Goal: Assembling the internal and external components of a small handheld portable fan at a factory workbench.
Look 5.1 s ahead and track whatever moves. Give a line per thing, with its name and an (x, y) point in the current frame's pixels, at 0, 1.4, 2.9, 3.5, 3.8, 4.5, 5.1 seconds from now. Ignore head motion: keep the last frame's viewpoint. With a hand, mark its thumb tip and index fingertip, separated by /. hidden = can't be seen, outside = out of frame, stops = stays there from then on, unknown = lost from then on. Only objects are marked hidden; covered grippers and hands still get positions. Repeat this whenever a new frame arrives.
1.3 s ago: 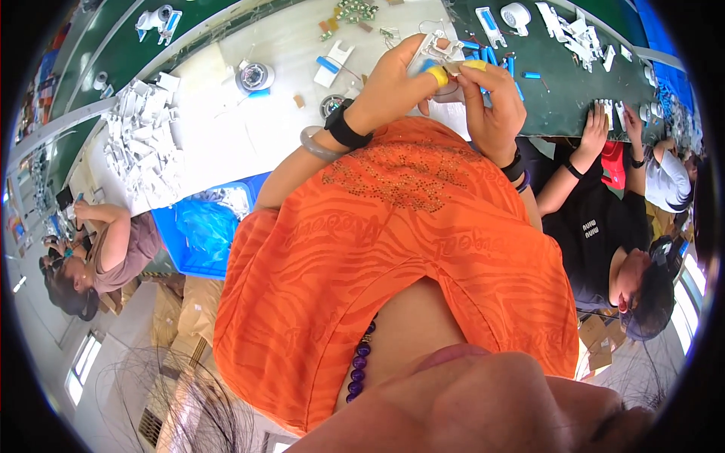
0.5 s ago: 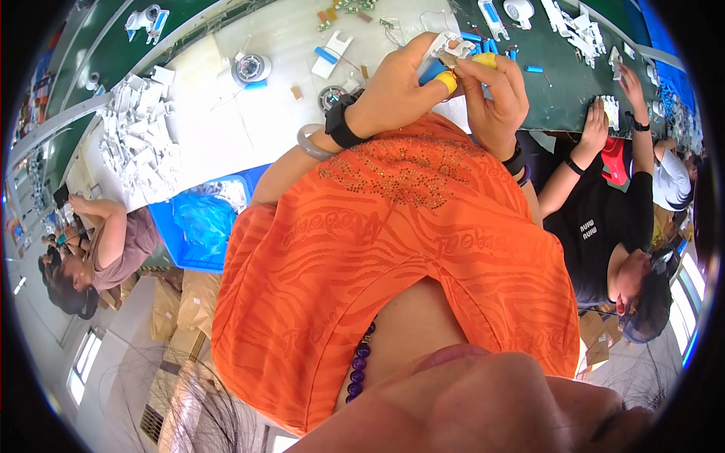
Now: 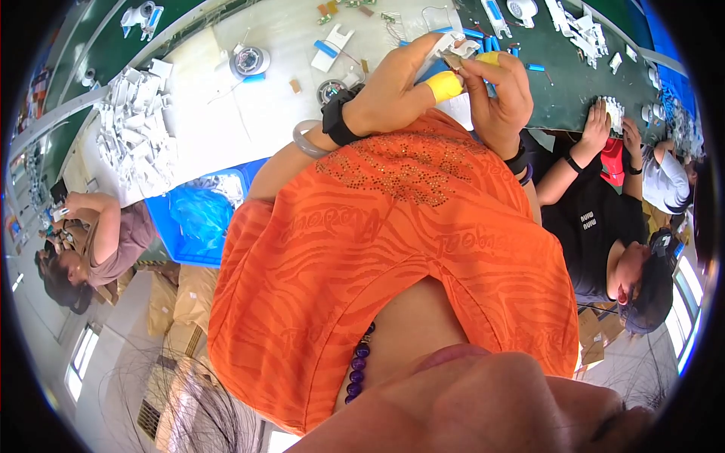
white fan assembly with blue battery: (451, 57) (446, 57) outside hidden hidden hidden outside
white fan assembly with blue battery: (510, 12) (510, 12) (510, 12) (471, 36) (466, 45) (463, 37) (436, 36)
left hand: (445, 81)/(459, 49) (442, 69)/(454, 50) outside (456, 28)/outside (449, 27)/outside (452, 37)/(447, 18) (424, 39)/(442, 21)
right hand: (458, 71)/(466, 61) (454, 75)/(456, 66) (522, 35)/(523, 30) (489, 16)/(486, 10) (481, 32)/(475, 23) (475, 44)/(479, 33) (458, 54)/(464, 42)

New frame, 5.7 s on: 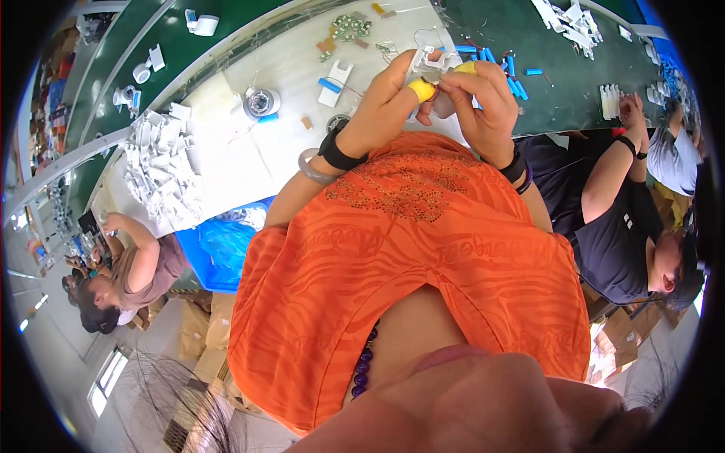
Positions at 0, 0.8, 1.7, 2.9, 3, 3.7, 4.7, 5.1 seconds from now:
white fan assembly with blue battery: (433, 72) (434, 74) (434, 75) (419, 73) (419, 73) (408, 76) hidden hidden
left hand: (421, 87)/(441, 58) (422, 91)/(442, 65) (433, 87)/(441, 63) (420, 93)/(426, 74) (420, 94)/(428, 78) (413, 79)/(423, 80) (249, 8)/(254, 12) (225, 8)/(206, 6)
right hand: (445, 88)/(447, 78) (443, 90)/(447, 80) (445, 88)/(447, 80) (434, 88)/(434, 79) (434, 88)/(434, 80) (426, 88)/(427, 82) (439, 84)/(439, 74) (424, 99)/(421, 76)

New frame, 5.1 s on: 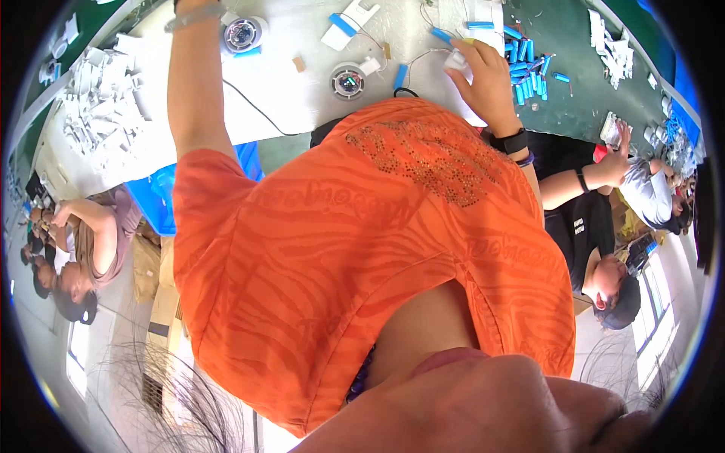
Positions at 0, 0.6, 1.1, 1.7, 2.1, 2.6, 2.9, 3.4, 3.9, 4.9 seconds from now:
round white fan head with grille: (348, 80) (338, 82) (327, 84) (357, 64) (355, 62) (360, 71) (377, 73) (401, 96) (419, 113) (419, 149)
white fan head housing with wires: (457, 63) (457, 63) (457, 63) (444, 74) (451, 85) (456, 90) stops
thin metal screwdriver: hidden hidden hidden hidden hidden hidden hidden (531, 89) (482, 140) (461, 176)
right hand: (451, 69)/(457, 44) (440, 63)/(447, 41) (538, 76)/(543, 69) (431, 69)/(439, 49) (434, 87)/(442, 55) (463, 62)/(474, 45) (476, 57)/(480, 49) (543, 104)/(536, 83) (507, 158)/(507, 151) (483, 194)/(482, 185)

